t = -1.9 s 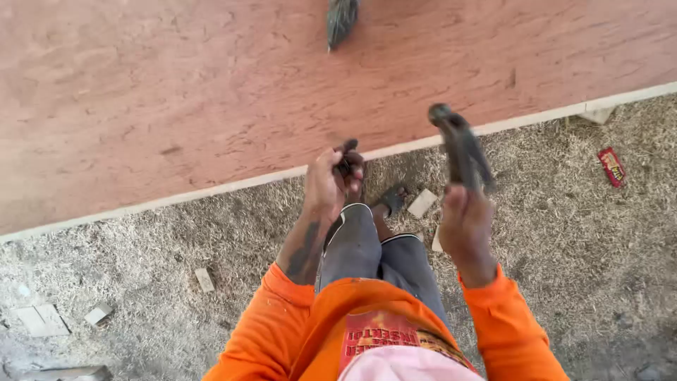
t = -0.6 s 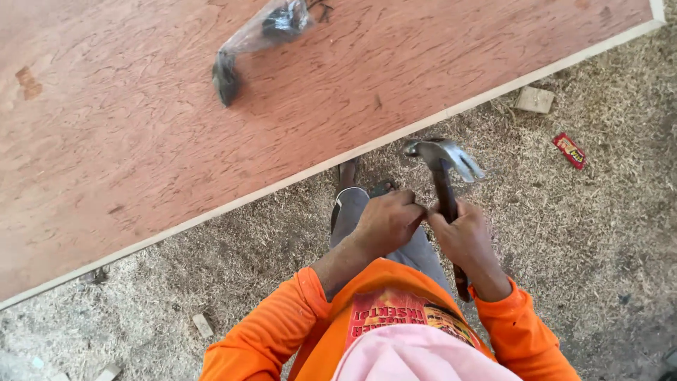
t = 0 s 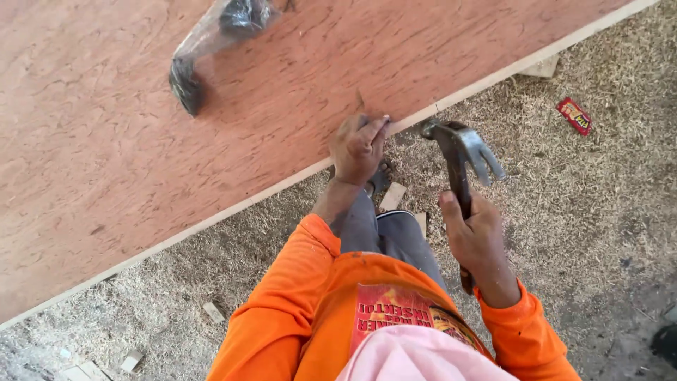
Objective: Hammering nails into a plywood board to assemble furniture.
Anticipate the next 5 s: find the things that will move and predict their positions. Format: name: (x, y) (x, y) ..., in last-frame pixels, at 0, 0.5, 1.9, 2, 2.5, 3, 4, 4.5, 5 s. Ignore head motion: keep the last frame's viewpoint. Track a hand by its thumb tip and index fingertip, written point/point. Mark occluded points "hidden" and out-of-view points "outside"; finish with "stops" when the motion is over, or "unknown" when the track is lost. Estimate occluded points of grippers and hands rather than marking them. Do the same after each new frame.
claw hammer with dark handle: (458, 175) (420, 146) (454, 169) (467, 173) (502, 188) (563, 189) (537, 128) (525, 123) (539, 159)
handful of small dark nails: hidden hidden (412, 171) (429, 179) (446, 191) (506, 87) (432, 89) (419, 104) (426, 94)
left hand: (388, 123)/(384, 117) (385, 126)/(385, 123) (410, 164)/(419, 162) (432, 176)/(439, 174) (459, 199)/(459, 196) (507, 97)/(504, 92) (427, 85)/(447, 65) (415, 92)/(428, 91) (436, 94)/(434, 88)
right hand: (446, 195)/(446, 211) (419, 167)/(424, 181) (423, 196)/(434, 194) (442, 191)/(442, 189) (473, 200)/(466, 211) (528, 198)/(523, 205) (531, 175)/(534, 165) (504, 143)/(493, 163) (537, 175)/(512, 195)

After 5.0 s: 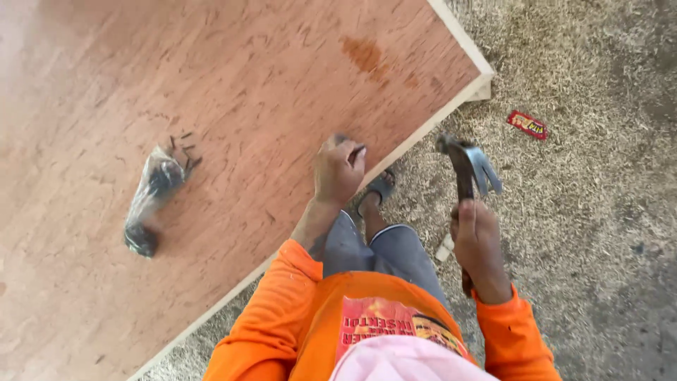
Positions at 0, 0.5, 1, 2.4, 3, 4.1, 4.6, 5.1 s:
claw hammer with dark handle: (465, 185) (492, 202) (522, 157) (440, 145) (430, 190) (401, 187) (394, 180) (453, 203)
handful of small dark nails: (355, 152) (435, 119) hidden (330, 182) (405, 205) hidden hidden hidden
left hand: (363, 151)/(361, 146) (448, 120)/(446, 117) (457, 111)/(454, 108) (326, 182)/(332, 167) (404, 206)/(410, 193) (354, 160)/(351, 156) (353, 163)/(350, 160) (321, 162)/(332, 142)
right hand: (466, 200)/(455, 220) (492, 216)/(475, 233) (523, 179)/(494, 195) (439, 166)/(439, 182) (413, 215)/(413, 219) (394, 209)/(391, 216) (397, 209)/(393, 220) (427, 226)/(418, 219)

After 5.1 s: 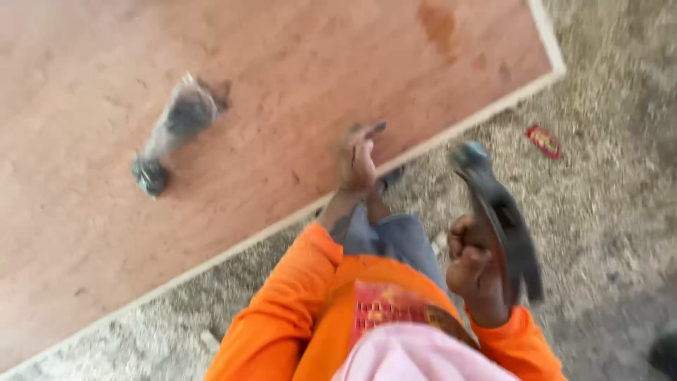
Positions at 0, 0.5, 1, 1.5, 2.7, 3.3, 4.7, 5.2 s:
claw hammer with dark handle: (497, 217) (423, 185) (433, 183) (497, 154) (489, 111) (459, 80) outside outside
handful of small dark nails: hidden hidden (358, 166) (315, 169) (268, 77) (284, 46) outside outside
left hand: (368, 152)/(382, 135) (363, 152)/(378, 135) (349, 156)/(355, 134) (310, 163)/(313, 152) (253, 72)/(264, 64) (279, 38)/(288, 39) outside outside
right hand: (467, 235)/(456, 226) (435, 214)/(432, 213) (447, 211)/(447, 219) (509, 182)/(506, 193) (491, 127)/(474, 153) (466, 98)/(460, 119) outside/(412, 21) outside

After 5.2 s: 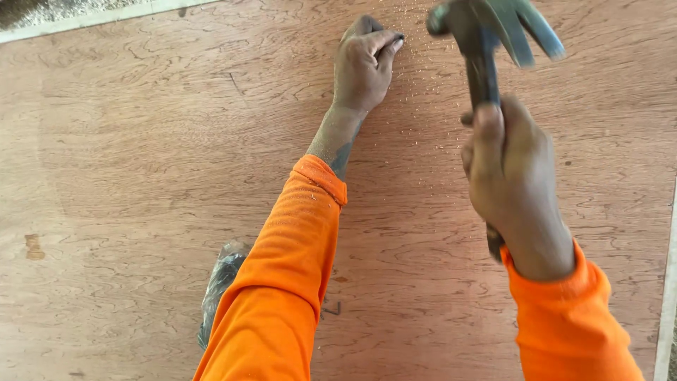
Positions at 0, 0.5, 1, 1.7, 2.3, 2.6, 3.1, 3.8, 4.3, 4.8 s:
claw hammer with dark handle: (482, 72) (456, 62) (480, 87) (516, 126) (443, 91) (430, 121) (459, 117) outside outside outside
handful of small dark nails: (399, 38) hidden hidden hidden hidden hidden hidden outside outside hidden
left hand: (398, 38)/(399, 35) (400, 53)/(393, 65) (634, 162)/(624, 168) (398, 130)/(396, 112) (366, 127)/(363, 106) (370, 124)/(367, 102) (357, 115)/(356, 90) outside outside outside
right hand: (487, 108)/(468, 128) (467, 106)/(463, 127) outside (507, 169)/(488, 178) (461, 131)/(453, 145) (451, 141)/(449, 154) (460, 166)/(458, 189) outside outside outside

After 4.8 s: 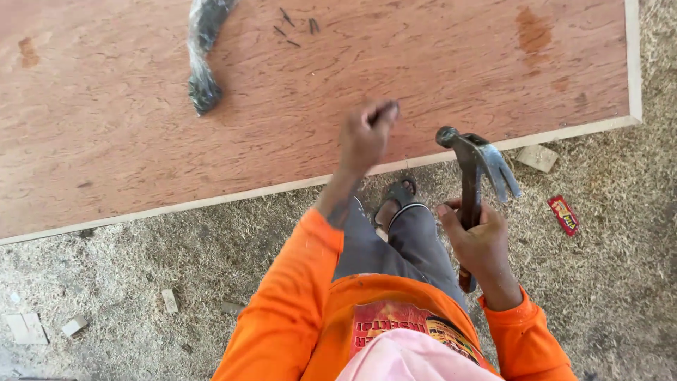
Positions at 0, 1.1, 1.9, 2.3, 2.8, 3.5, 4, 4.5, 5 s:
claw hammer with dark handle: (472, 190) (433, 100) (447, 113) (447, 107) (491, 118) (434, 107) (439, 115) (431, 121) outside
left hand: (395, 113)/(397, 110) (384, 93)/(384, 70) (362, 99)/(362, 56) (316, 51)/(308, 21) (303, 53)/(300, 46) (305, 89)/(305, 90) outside outside outside
right hand: (442, 211)/(448, 212) (436, 122)/(428, 135) (442, 135)/(436, 132) (451, 135)/(452, 153) (490, 131)/(472, 154) (436, 136)/(437, 138) (440, 137)/(438, 145) (428, 141)/(424, 155) outside/(388, 28)

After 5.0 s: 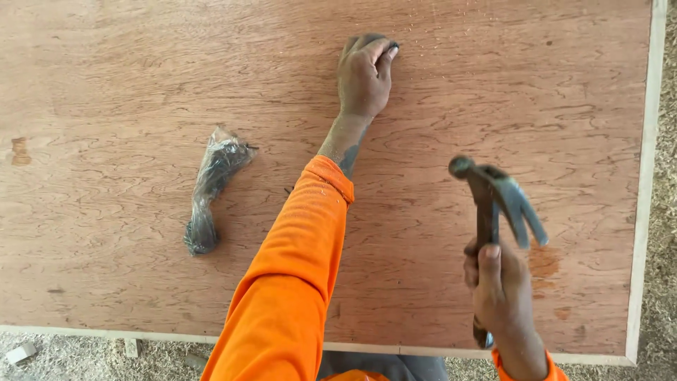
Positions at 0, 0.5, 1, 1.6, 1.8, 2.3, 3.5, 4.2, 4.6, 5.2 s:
claw hammer with dark handle: (489, 222) (477, 146) (456, 105) (438, 66) (440, 58) (431, 48) (427, 57) (571, 257) (563, 272) (562, 276)
clear plastic bag of nails: (213, 187) (213, 187) (213, 187) (213, 187) (213, 187) (213, 187) hidden (272, 216) (253, 233) (255, 219)
small dark nail: (396, 44) (392, 40) (393, 40) (390, 32) (392, 32) (392, 33) hidden hidden hidden hidden
left hand: (393, 47)/(390, 45) (391, 43)/(389, 41) (393, 41)/(390, 39) (390, 37)/(388, 35) (390, 38)/(388, 34) (391, 40)/(390, 39) (361, 59)/(360, 33) (289, 200)/(290, 195) (309, 186)/(301, 187) (310, 190)/(303, 185)
right hand: (492, 244)/(467, 255) (480, 167)/(454, 187) (461, 127)/(440, 148) (442, 85)/(427, 111) (441, 77)/(427, 103) (433, 70)/(425, 96) (445, 75)/(437, 104) (567, 269)/(546, 290) (569, 292)/(550, 312) (567, 295)/(551, 315)

